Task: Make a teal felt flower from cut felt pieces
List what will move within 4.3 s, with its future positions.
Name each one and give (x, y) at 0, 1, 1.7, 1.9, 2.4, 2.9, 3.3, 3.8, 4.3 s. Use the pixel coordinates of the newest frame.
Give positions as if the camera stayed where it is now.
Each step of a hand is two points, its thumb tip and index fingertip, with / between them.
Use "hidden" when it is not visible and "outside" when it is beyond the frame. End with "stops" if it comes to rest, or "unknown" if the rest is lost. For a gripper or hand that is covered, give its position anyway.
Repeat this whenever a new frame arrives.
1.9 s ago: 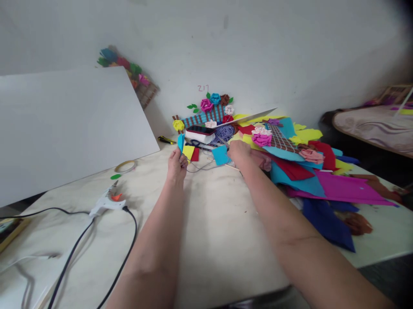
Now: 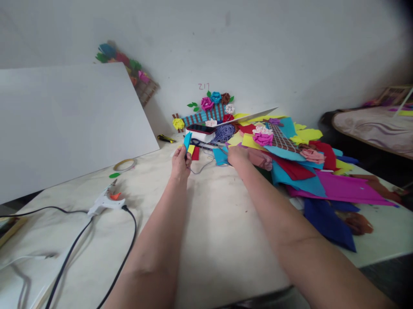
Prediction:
folded teal felt piece: (187, 141) (188, 143) (202, 156) (202, 156) (210, 163) (211, 169) (201, 153) stops
thin string: (201, 167) (203, 159) hidden hidden hidden (209, 158) hidden hidden hidden
left hand: (185, 143)/(184, 150) (186, 146)/(185, 151) (201, 156)/(202, 158) (202, 155)/(199, 159) (208, 163)/(205, 165) (211, 167)/(209, 169) (200, 153)/(199, 156) stops

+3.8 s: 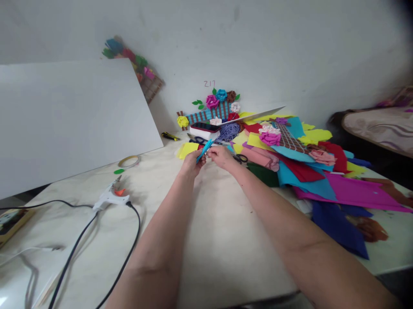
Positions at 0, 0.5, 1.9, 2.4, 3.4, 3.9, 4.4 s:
folded teal felt piece: (205, 150) (205, 149) (207, 148) (207, 149) (216, 166) (202, 148) (206, 147)
left hand: (202, 151)/(203, 152) (203, 150)/(203, 151) (204, 149)/(203, 150) (205, 150)/(206, 149) (215, 164)/(213, 165) (203, 147)/(201, 149) (205, 148)/(205, 147)
right hand: (209, 155)/(207, 159) (206, 152)/(204, 155) (206, 154)/(205, 159) (205, 154)/(205, 158) (214, 155)/(218, 157) (209, 148)/(210, 153) (208, 152)/(204, 150)

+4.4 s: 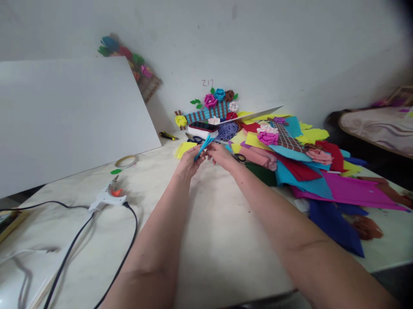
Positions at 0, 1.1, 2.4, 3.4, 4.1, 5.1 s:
folded teal felt piece: (204, 147) (204, 147) (207, 144) (210, 159) (210, 157) (197, 153)
left hand: (203, 148)/(203, 147) (202, 151)/(203, 149) (203, 144)/(201, 143) (210, 163)/(208, 165) (207, 151)/(206, 155) (196, 149)/(195, 152)
right hand: (206, 152)/(202, 150) (204, 151)/(206, 151) (206, 143)/(213, 149) (209, 154)/(216, 154) (209, 152)/(216, 153) (204, 155)/(201, 154)

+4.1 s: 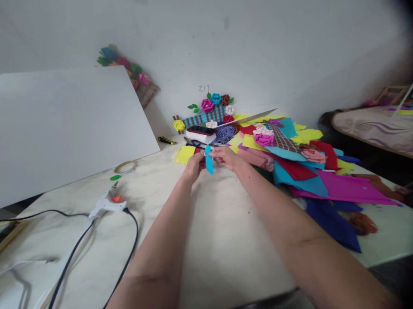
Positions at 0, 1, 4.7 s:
folded teal felt piece: (208, 160) (196, 156) (198, 159)
left hand: (205, 154)/(205, 158) (194, 153)/(194, 156) unknown
right hand: (208, 155)/(214, 156) (203, 158)/(200, 157) (198, 157)/(204, 160)

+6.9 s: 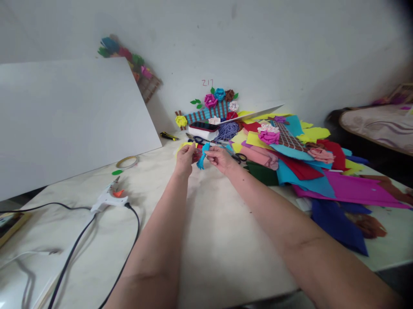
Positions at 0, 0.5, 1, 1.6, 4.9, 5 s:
folded teal felt piece: (203, 155) (203, 156) (203, 158) (201, 157) (205, 166) (206, 166)
left hand: (197, 141)/(195, 152) (197, 143)/(195, 153) (194, 145)/(194, 155) (191, 148)/(191, 157) (200, 149)/(196, 158) (203, 151)/(198, 159)

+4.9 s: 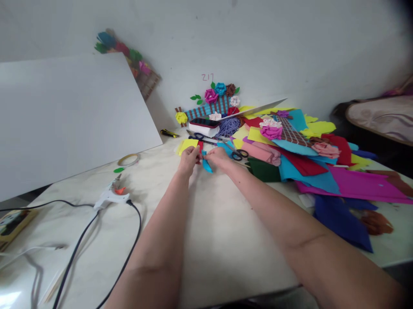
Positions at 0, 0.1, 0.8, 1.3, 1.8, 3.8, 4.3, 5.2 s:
folded teal felt piece: (206, 162) (207, 162) (208, 166) (206, 166) (208, 168) stops
thin string: (201, 155) (202, 156) hidden hidden hidden (211, 159) (213, 156) (207, 159)
left hand: (201, 145)/(197, 154) (203, 147)/(199, 156) (207, 155)/(203, 162) (202, 152)/(201, 152) (204, 165)/(205, 163) (209, 164)/(207, 165) stops

